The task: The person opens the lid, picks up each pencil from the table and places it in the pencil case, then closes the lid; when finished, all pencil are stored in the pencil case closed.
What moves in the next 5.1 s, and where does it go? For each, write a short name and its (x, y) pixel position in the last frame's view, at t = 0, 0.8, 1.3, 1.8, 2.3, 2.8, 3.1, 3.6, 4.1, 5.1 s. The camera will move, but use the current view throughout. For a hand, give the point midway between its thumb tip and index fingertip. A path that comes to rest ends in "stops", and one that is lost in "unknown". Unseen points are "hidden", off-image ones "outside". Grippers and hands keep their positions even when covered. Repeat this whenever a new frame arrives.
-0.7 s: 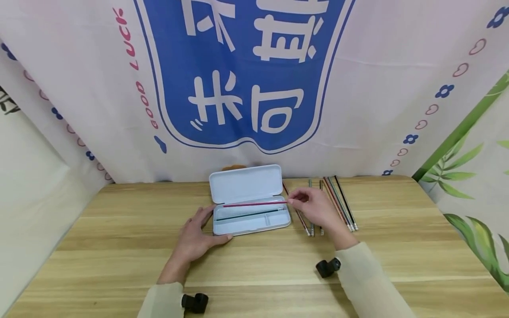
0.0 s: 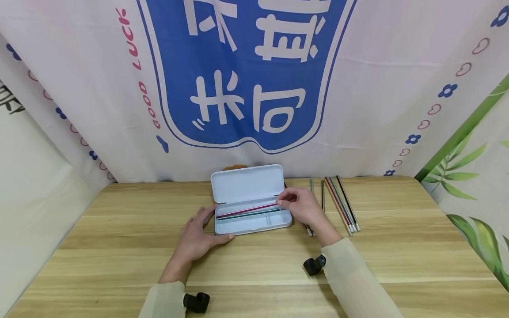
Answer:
right hand: (271, 201) (272, 204) (271, 204) (271, 205) (273, 203) (276, 198) (289, 194) (322, 201) (347, 211) (351, 218)

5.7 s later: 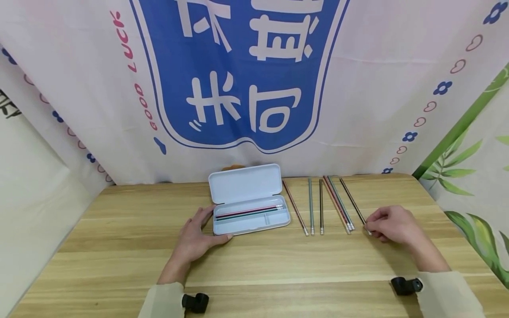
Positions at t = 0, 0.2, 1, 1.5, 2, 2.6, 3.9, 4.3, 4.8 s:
black striped pencil: (355, 206) (356, 207) (357, 205) (359, 201) (359, 189) (352, 185) (312, 196) (299, 196) (268, 201)
right hand: (360, 225) (360, 228) (362, 225) (367, 219) (366, 213) (361, 210) (331, 216) (322, 206) (293, 198)

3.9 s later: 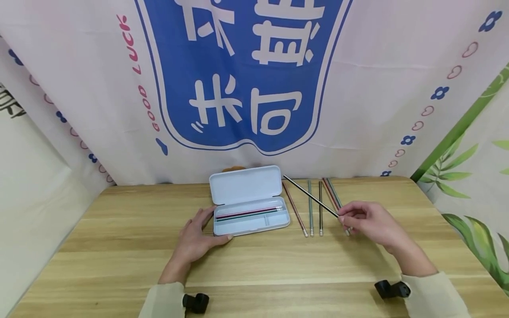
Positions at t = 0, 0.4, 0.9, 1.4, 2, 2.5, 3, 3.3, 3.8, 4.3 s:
black striped pencil: (313, 197) (299, 197) (269, 201) (254, 205) (247, 210) stops
right hand: (331, 217) (321, 207) (293, 199) (275, 200) (268, 202) (267, 204) (267, 204) (268, 202) (291, 191) (314, 207)

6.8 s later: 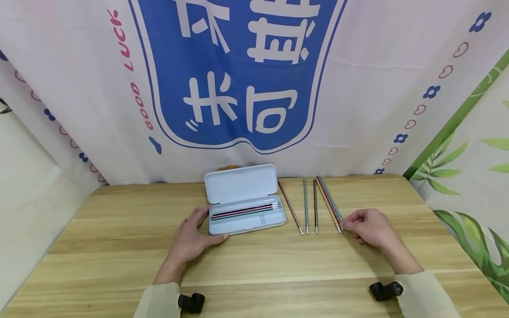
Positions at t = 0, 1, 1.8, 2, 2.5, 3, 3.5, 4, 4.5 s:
light teal pencil: (333, 201) (334, 202) (333, 190) (332, 189) (310, 193) (282, 201) (251, 202) (243, 204) (242, 208)
right hand: (336, 225) (339, 223) (342, 214) (340, 214) (329, 214) (306, 206) (278, 199) (267, 199) (263, 201)

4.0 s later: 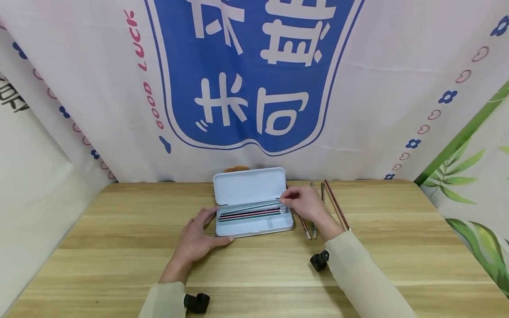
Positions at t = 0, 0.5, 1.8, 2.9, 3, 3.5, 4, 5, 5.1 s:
pink-red pencil: (338, 205) (338, 205) (338, 205) (338, 205) (338, 205) (345, 212) (346, 212) (347, 210) (348, 208)
right hand: (274, 201) (271, 202) (287, 196) (343, 222) (345, 221) (342, 226) stops

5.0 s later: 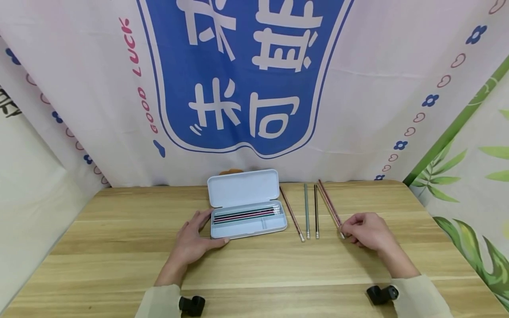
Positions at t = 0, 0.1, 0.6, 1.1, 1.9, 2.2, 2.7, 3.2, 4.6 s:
pink-red pencil: (332, 205) (332, 203) (330, 194) (307, 200) (275, 208) (267, 207) (247, 207) stops
right hand: (335, 229) (336, 228) (334, 222) (322, 218) (296, 206) (288, 203) (270, 202) (266, 202) (330, 221)

